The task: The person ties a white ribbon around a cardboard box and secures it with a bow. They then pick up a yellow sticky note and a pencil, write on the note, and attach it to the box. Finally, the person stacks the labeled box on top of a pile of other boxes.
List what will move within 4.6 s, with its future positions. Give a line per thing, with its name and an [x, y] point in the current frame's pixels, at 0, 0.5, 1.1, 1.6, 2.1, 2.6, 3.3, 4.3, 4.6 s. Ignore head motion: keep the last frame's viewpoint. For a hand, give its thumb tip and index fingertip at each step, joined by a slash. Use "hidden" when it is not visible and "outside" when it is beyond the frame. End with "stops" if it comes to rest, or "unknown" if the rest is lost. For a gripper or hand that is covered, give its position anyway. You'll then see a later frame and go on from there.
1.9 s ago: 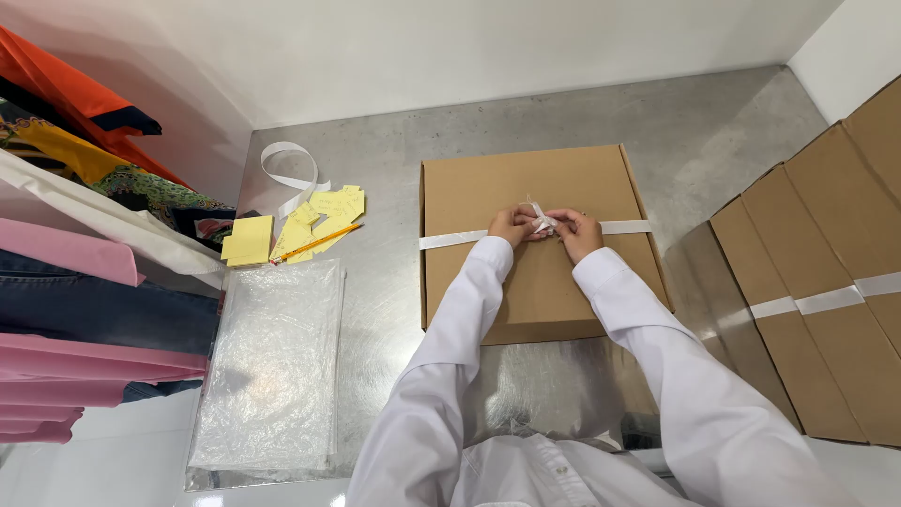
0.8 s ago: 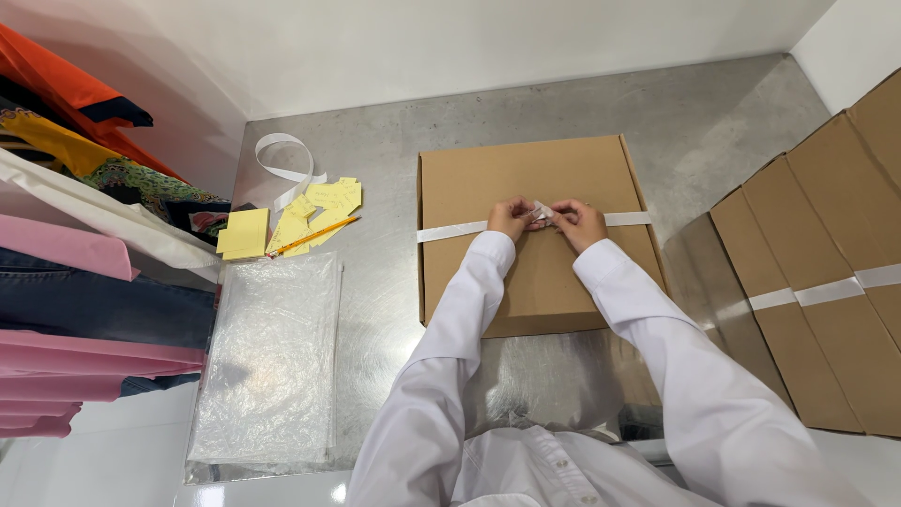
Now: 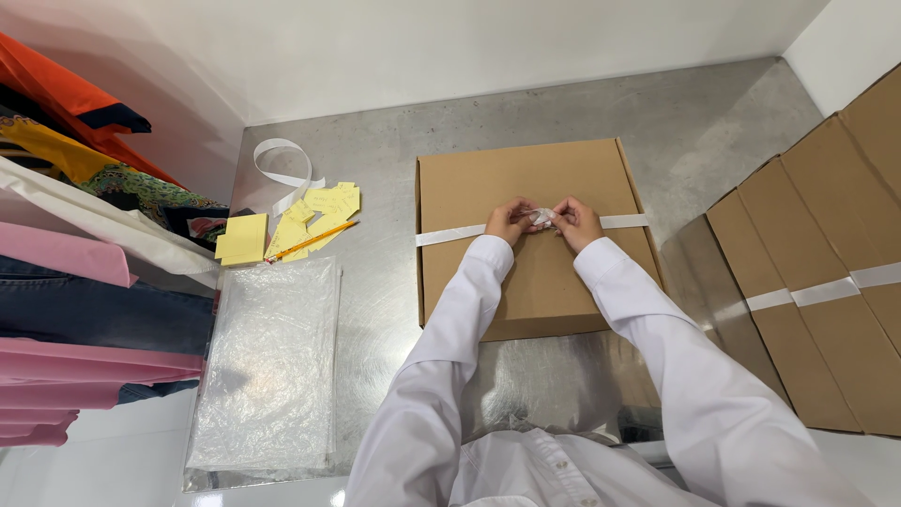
left hand: [537, 215]/[538, 203] [538, 215]/[541, 203] [533, 210]/[537, 199] [531, 217]/[541, 214] [537, 220]/[542, 216] [542, 218]/[530, 201] [539, 214]/[537, 199] [539, 210]/[535, 198] [521, 208]/[516, 202]

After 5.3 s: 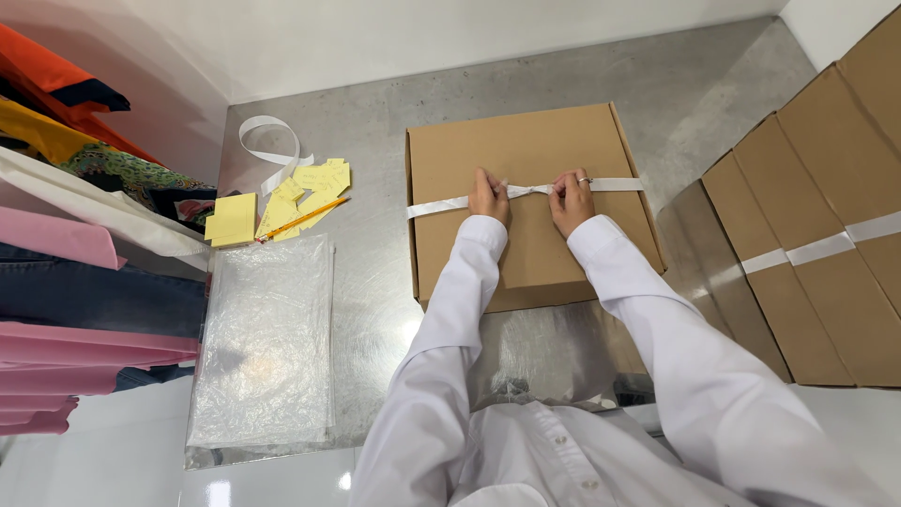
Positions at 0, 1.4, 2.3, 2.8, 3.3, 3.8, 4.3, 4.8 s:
brown cardboard box: [528, 206] [528, 206] [537, 220] [533, 215] [531, 214] [550, 211] stops
white ribbon with bow: [529, 189] [540, 192] [543, 201] stops
yellow-orange pencil: [304, 218] [304, 218] [304, 218] [304, 218] [304, 218] [304, 218] [304, 218] [330, 232]
left hand: [503, 184]/[494, 182] [530, 211]/[529, 198] [454, 224]/[402, 216] [451, 228]/[426, 239] [447, 223]/[424, 229] [353, 231]/[344, 229] [279, 286]/[263, 283] [271, 285]/[259, 285]
right hand: [552, 190]/[559, 191] [551, 191]/[554, 192] [615, 211]/[633, 192] [621, 205]/[640, 184] [624, 207]/[647, 175] [435, 231]/[430, 214] [347, 267]/[339, 251] [363, 226]/[357, 213]

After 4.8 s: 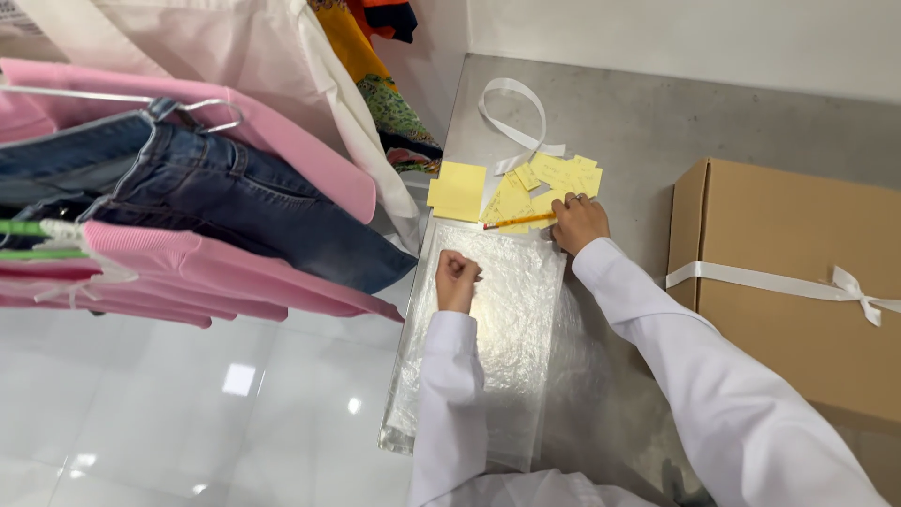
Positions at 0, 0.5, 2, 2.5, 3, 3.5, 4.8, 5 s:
yellow-orange pencil: [525, 220] [594, 223] [579, 237] [565, 238] [563, 240] [563, 238] [552, 243] [553, 241]
left hand: [476, 265]/[465, 262] [477, 264]/[472, 270] [490, 252]/[487, 253] [495, 248]/[489, 248] [526, 222]/[500, 199] [513, 220]/[509, 219] [507, 216]/[503, 212] [508, 213]/[499, 210]
right hand: [559, 223]/[558, 209] [568, 218]/[580, 208] [568, 233]/[570, 227] [553, 234]/[558, 227] [551, 233]/[556, 229] [551, 230]/[556, 229] [544, 235]/[538, 219] [547, 233]/[539, 220]

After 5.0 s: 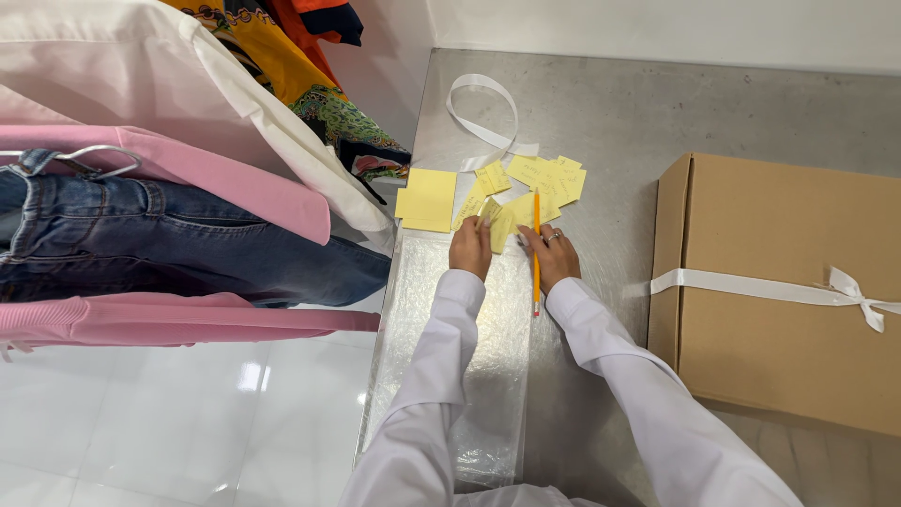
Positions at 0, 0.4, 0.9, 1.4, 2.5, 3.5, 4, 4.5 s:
yellow-orange pencil: [536, 252] [567, 276] [645, 363] [669, 369] [638, 387] [644, 381] [648, 383] [661, 392]
yellow sticky note: [489, 213] [489, 236] [568, 322] [611, 318] [573, 340] [555, 346] [556, 362] [548, 356]
left hand: [488, 222]/[479, 220] [494, 244]/[491, 241] [569, 328]/[564, 305] [541, 368]/[568, 370] [562, 357]/[562, 344] [554, 364]/[539, 328] [569, 385]/[559, 357] [558, 363]/[551, 341]
right hand: [530, 242]/[521, 229] [558, 251]/[549, 250] [590, 326]/[617, 322] [621, 333]/[630, 322] [583, 336]/[572, 334] [578, 354]/[599, 318] [585, 351]/[600, 323] [611, 351]/[613, 328]

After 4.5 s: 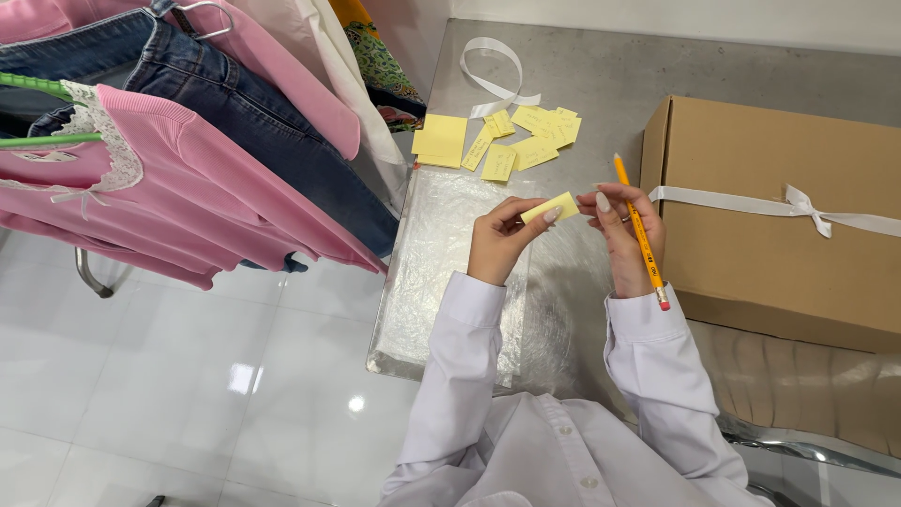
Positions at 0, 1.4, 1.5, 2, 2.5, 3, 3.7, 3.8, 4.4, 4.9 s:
yellow-orange pencil: [641, 232] [646, 235] [647, 234] [623, 238] [619, 240] [625, 238] [625, 239] [624, 240] [626, 241] [623, 252]
yellow sticky note: [549, 210] [582, 218] [584, 217] [558, 228] [555, 225] [563, 223] [564, 231] [565, 232] [567, 227] [567, 236]
left hand: [557, 215]/[552, 201] [574, 230]/[573, 216] [575, 226]/[573, 212] [546, 215]/[545, 217] [539, 208]/[547, 212] [553, 214]/[549, 211] [558, 222]/[555, 222] [559, 221]/[557, 223] [555, 218]/[557, 223] [548, 230]/[548, 236]
right hand: [601, 200]/[603, 188] [589, 219]/[617, 201] [592, 217]/[618, 200] [569, 217]/[581, 206] [563, 216]/[580, 205] [576, 205]/[582, 200] [572, 218]/[585, 205] [572, 218]/[584, 205] [579, 213]/[596, 209] [584, 215]/[589, 211]

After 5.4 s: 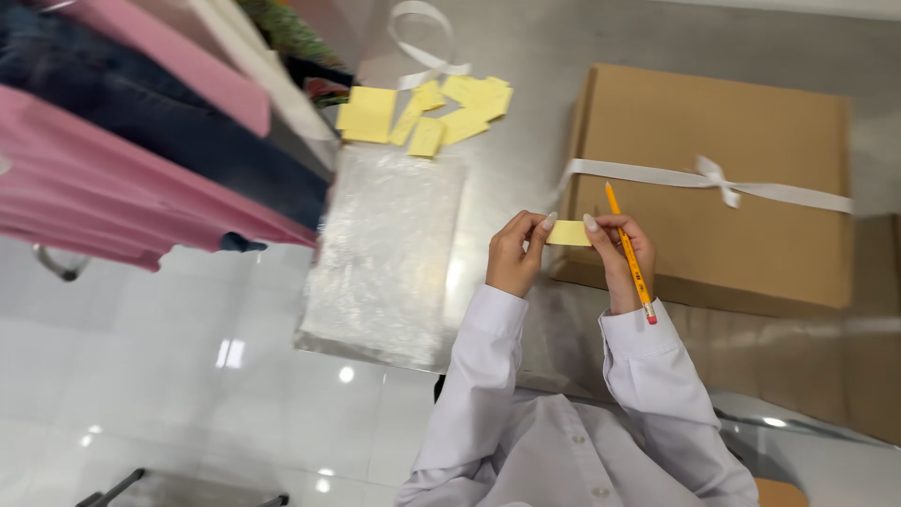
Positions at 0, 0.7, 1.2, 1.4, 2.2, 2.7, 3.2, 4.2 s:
yellow-orange pencil: [629, 252] [724, 237] [715, 241] [760, 241] [749, 214] [748, 229] [740, 231] [740, 231]
yellow sticky note: [569, 234] [677, 224] [674, 234] [674, 234] [666, 234] stops
left hand: [548, 220]/[552, 228] [675, 252]/[676, 236] [672, 258]/[676, 232] [671, 264]/[673, 241] [669, 272]/[674, 246] stops
right hand: [589, 222]/[595, 220] [691, 218]/[704, 225] [683, 229]/[690, 228] [747, 213]/[723, 213] [668, 210]/[679, 226] [667, 214]/[679, 234] stops

